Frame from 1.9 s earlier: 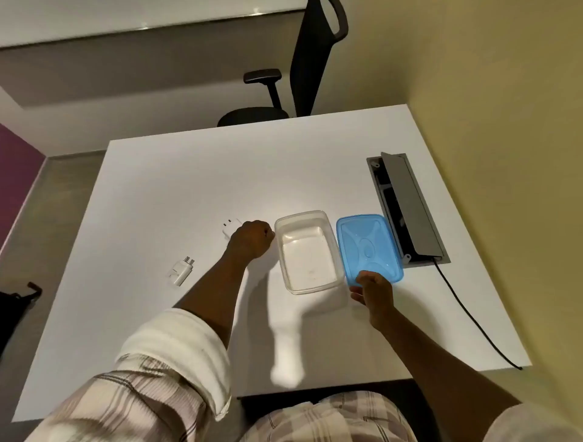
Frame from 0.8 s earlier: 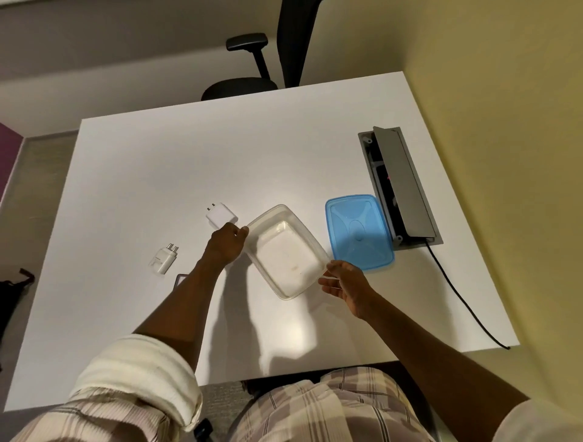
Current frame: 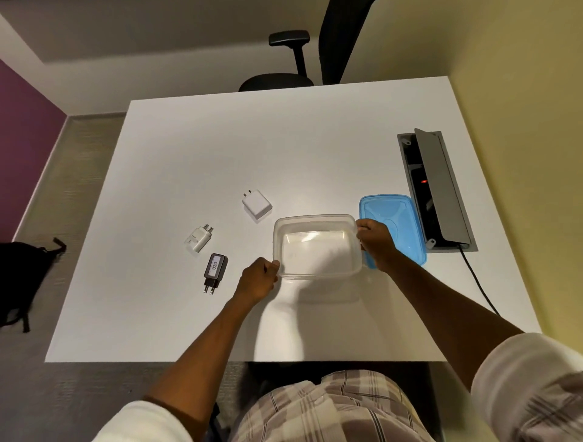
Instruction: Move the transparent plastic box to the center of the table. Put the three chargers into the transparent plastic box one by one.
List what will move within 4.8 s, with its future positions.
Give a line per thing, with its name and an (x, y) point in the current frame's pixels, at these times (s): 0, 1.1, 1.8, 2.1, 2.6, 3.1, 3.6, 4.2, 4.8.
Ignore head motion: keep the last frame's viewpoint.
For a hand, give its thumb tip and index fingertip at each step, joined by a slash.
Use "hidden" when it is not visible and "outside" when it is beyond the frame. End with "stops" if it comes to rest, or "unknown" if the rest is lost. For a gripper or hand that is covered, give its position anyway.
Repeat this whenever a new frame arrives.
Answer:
transparent plastic box: (317, 246) (335, 245) stops
black charger with label: (215, 269) (219, 262) (204, 275) (210, 276) (224, 252) (292, 250) (291, 251) (284, 252) (284, 251)
left hand: (276, 261)/(274, 277) (209, 276)/(215, 277) (197, 291)/(182, 272) stops
right hand: (362, 240)/(359, 240) (287, 233)/(279, 211) (219, 270)/(200, 261) (226, 270)/(216, 265) (225, 260)/(239, 252) (284, 251)/(303, 250) (301, 245)/(301, 249) (302, 245)/(296, 245) (257, 221)/(248, 217)

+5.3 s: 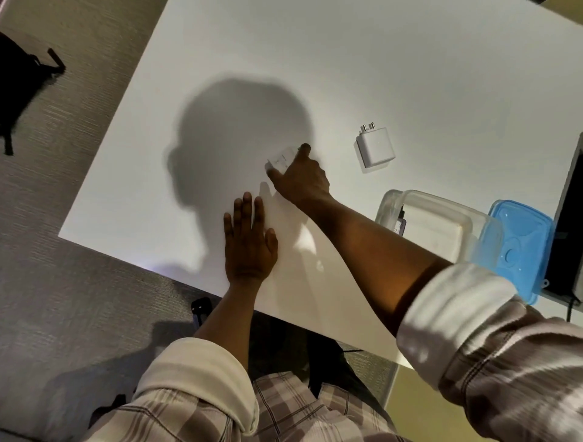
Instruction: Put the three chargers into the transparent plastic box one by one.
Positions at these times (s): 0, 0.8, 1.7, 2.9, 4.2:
slim white charger: (283, 160) (302, 211) (434, 236) hidden (413, 236)
square white charger: (375, 147) (375, 147) (375, 147) (375, 147) (336, 197)
right hand: (268, 165)/(303, 150) (305, 231)/(300, 196) (419, 254)/(438, 213) (420, 220)/(438, 186) (334, 221)/(339, 181)

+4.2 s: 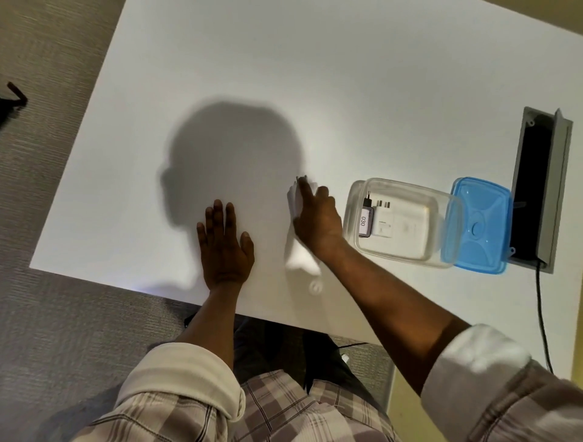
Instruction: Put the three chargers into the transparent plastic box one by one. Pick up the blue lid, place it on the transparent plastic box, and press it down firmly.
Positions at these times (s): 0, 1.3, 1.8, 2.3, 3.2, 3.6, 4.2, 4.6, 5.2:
blue plastic lid: (477, 225) (477, 225) (477, 225) (477, 225) (477, 225) (477, 225) (479, 231) (485, 227) (550, 188)
square white charger: (305, 194) (409, 223) (401, 224) (405, 224) (395, 229) stops
left hand: (241, 234)/(224, 207) (241, 234)/(224, 207) (241, 235)/(224, 206) (243, 235)/(226, 208) (411, 170)/(415, 179) (477, 178)/(479, 188) (486, 196)/(465, 186) (498, 190)/(474, 174) (563, 125)/(523, 136)
right hand: (305, 217)/(304, 178) (397, 245)/(417, 211) (386, 244)/(410, 213) (402, 242)/(424, 212) (514, 252)/(525, 241) (516, 277)/(521, 274) (503, 279)/(501, 275) (513, 272)/(513, 270) outside/(574, 246)

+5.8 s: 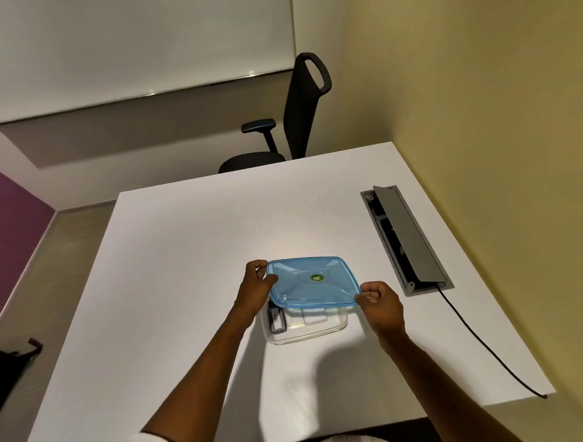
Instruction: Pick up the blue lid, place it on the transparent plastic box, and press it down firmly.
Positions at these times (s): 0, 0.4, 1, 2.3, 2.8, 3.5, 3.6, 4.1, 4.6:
blue plastic lid: (313, 282) (303, 299) (303, 295) (303, 302) stops
left hand: (273, 276)/(267, 266) (267, 305)/(260, 284) (273, 309)/(263, 287) (279, 328)/(268, 301) (294, 302)/(271, 279) (300, 307)/(277, 284) stops
right hand: (357, 297)/(361, 290) (348, 313)/(347, 307) (340, 308)/(346, 299) (338, 315)/(343, 293) (320, 298)/(324, 272) (313, 298)/(321, 272) stops

